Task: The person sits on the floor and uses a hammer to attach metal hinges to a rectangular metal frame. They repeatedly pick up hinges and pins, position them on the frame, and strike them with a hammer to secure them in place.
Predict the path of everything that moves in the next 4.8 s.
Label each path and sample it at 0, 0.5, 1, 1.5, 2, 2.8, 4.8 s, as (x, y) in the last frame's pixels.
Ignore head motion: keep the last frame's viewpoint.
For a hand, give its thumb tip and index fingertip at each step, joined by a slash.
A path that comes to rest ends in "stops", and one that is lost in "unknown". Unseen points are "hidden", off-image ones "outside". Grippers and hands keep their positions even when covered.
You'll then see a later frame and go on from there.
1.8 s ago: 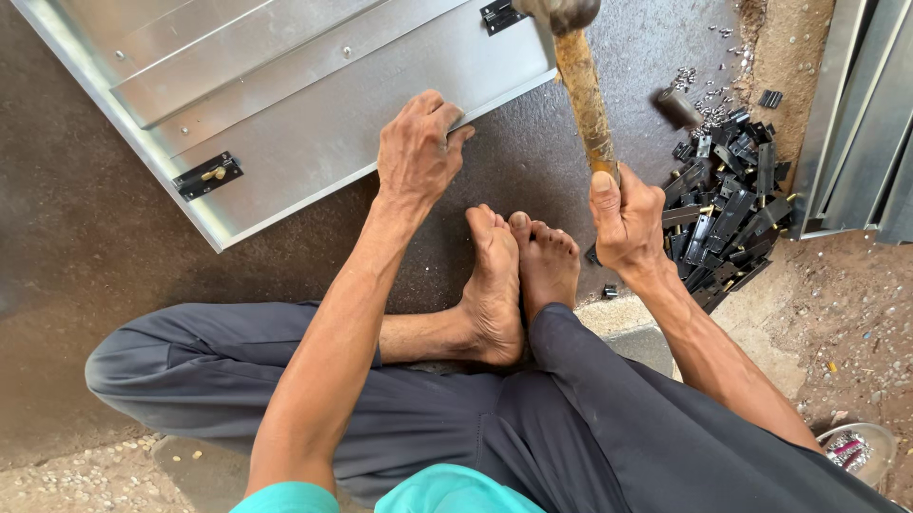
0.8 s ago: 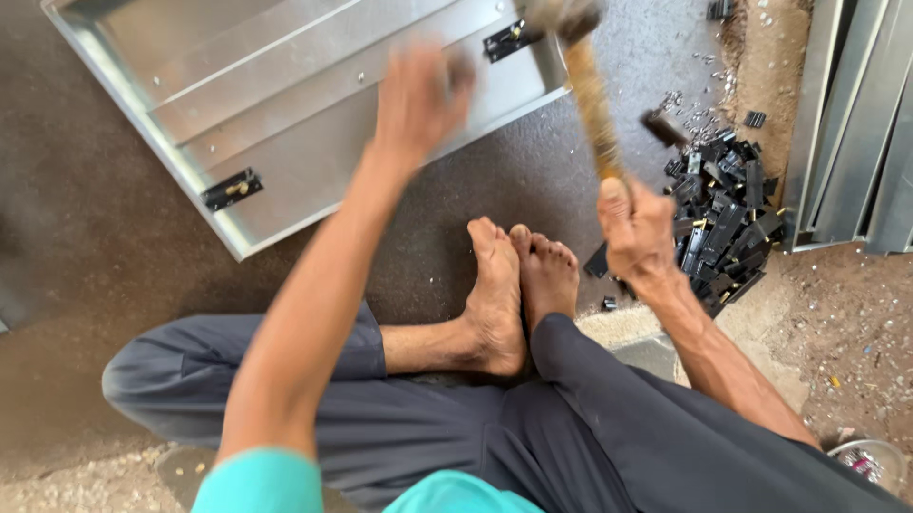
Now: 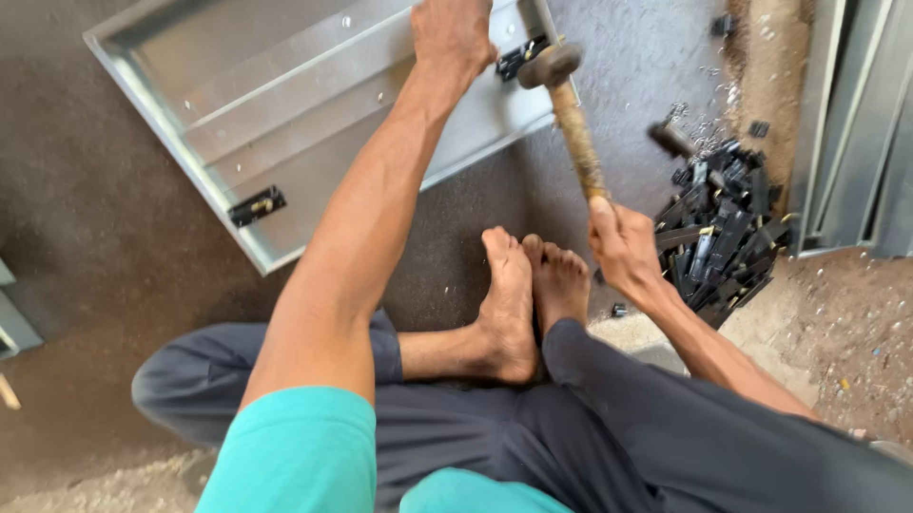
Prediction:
metal tray frame with two black latches: (325, 97) (351, 100) (342, 82) (310, 110) (302, 103) (294, 104) outside
wooden-handled hammer: (578, 145) (614, 141) (614, 212) (563, 203) (585, 213) (565, 151) (628, 236)
left hand: (495, 45)/(481, 22) (488, 51)/(483, 15) (494, 52)/(474, 35) (471, 117)/(446, 102) (425, 100)/(419, 130) (414, 113)/(413, 146) outside
right hand: (602, 205)/(597, 238) (626, 216)/(619, 239) (627, 257)/(635, 269) (475, 189)/(478, 141) (557, 208)/(592, 164) (528, 134)/(519, 83) (234, 67)/(234, 47)

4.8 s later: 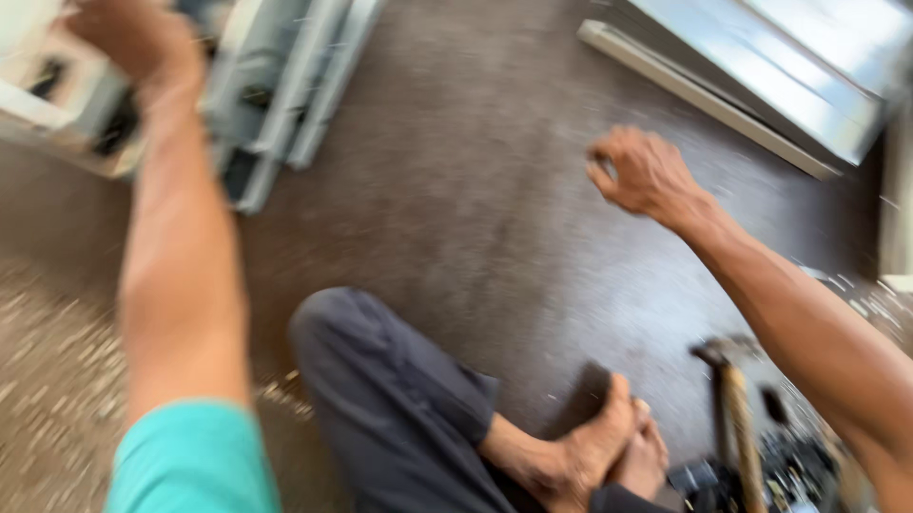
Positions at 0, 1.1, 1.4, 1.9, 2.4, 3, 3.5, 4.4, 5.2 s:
rectangular metal tray frame: (763, 64) (676, 268) (650, 284) (655, 302) stops
wooden-handled hammer: (739, 420) (739, 420) (739, 420) (739, 420) (739, 420) (739, 420) (739, 420) (723, 495) (751, 365)
black latch hinge with brass pin: hidden hidden hidden hidden (793, 320) (803, 312) (826, 308) (835, 319) (816, 319)
left hand: outside/(190, 6) (652, 398)/(634, 375) (647, 403)/(622, 389) outside/(767, 494) (691, 292)/(738, 274) (713, 284)/(737, 279) (733, 293)/(747, 281) (755, 301)/(747, 293) (746, 296)/(743, 290)
right hand: (595, 168)/(597, 155) (785, 475)/(834, 463) outside/(822, 506) outside (865, 423)/(870, 421) (831, 368)/(824, 361) (786, 303)/(786, 307) (734, 498)/(777, 496) (804, 420)/(778, 426)

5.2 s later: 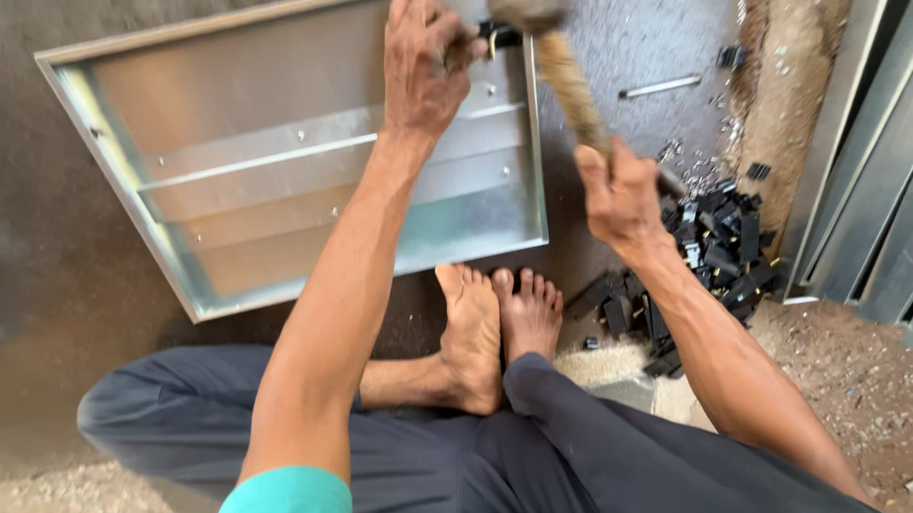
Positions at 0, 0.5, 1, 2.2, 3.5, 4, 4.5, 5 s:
rectangular metal tray frame: (307, 154) (307, 154) (307, 154) (307, 154) (307, 154) (307, 154) (307, 154) (329, 147)
wooden-handled hammer: (576, 103) (631, 83) (752, 213) (727, 118) (710, 132) (639, 157) (636, 278) (636, 278)
slim steel punch rod: (660, 87) (660, 87) (649, 4) (552, 53) outside outside (480, 47) (390, 265)
left hand: (478, 42)/(465, 39) (469, 47)/(452, 18) (654, 51)/(644, 19) (531, 58)/(547, 48) outside outside (505, 36)/(499, 20) (421, 274)/(399, 260)
right hand: (587, 154)/(593, 167) (633, 156)/(628, 182) (714, 279)/(694, 282) (721, 173)/(699, 213) (666, 146)/(644, 161) (618, 136)/(603, 135) (678, 234)/(688, 230) (669, 136)/(673, 138)

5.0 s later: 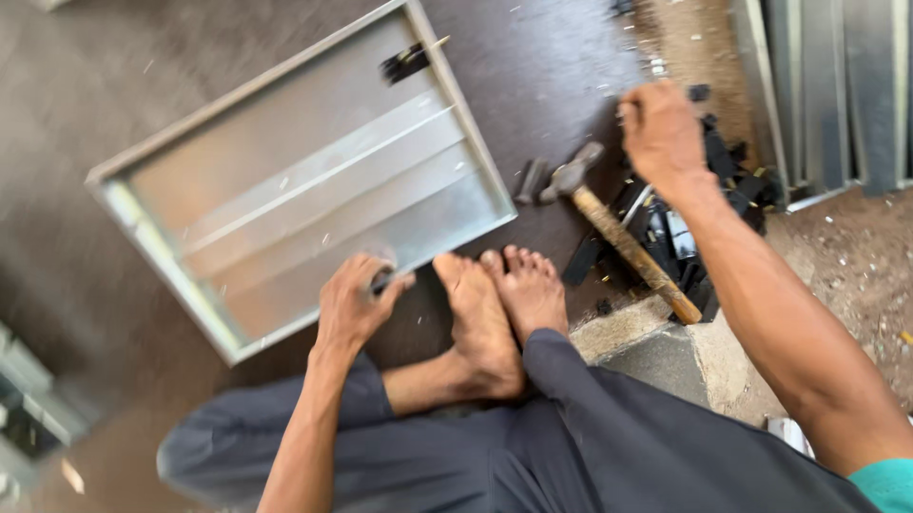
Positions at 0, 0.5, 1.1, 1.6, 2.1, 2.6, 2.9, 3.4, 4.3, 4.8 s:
rectangular metal tray frame: (304, 185) (306, 200) (275, 195) (317, 192) (323, 191) (328, 190) (330, 190) (333, 186) (338, 179) (323, 180)
wooden-handled hammer: (625, 239) (625, 239) (625, 239) (651, 236) (535, 128) (517, 116) (514, 113) (521, 116) (524, 53) (577, 109)
slim steel punch rod: (381, 279) (377, 285) (295, 217) (400, 267) hidden hidden hidden hidden hidden (361, 7)
short dark metal cylinder block: (532, 181) (532, 181) (456, 177) (521, 216) stops
left hand: (411, 283)/(390, 274) (407, 271)/(386, 277) (343, 210)/(311, 239) (424, 251)/(400, 259) unknown
right hand: (625, 108)/(630, 109) (592, 142)/(587, 136) (459, 181)/(459, 153) (635, 255)/(672, 232) (546, 196)/(555, 189) (528, 170)/(539, 201) (524, 170)/(538, 198) (529, 171)/(544, 201) (540, 156)/(547, 175) (587, 173)/(597, 200)

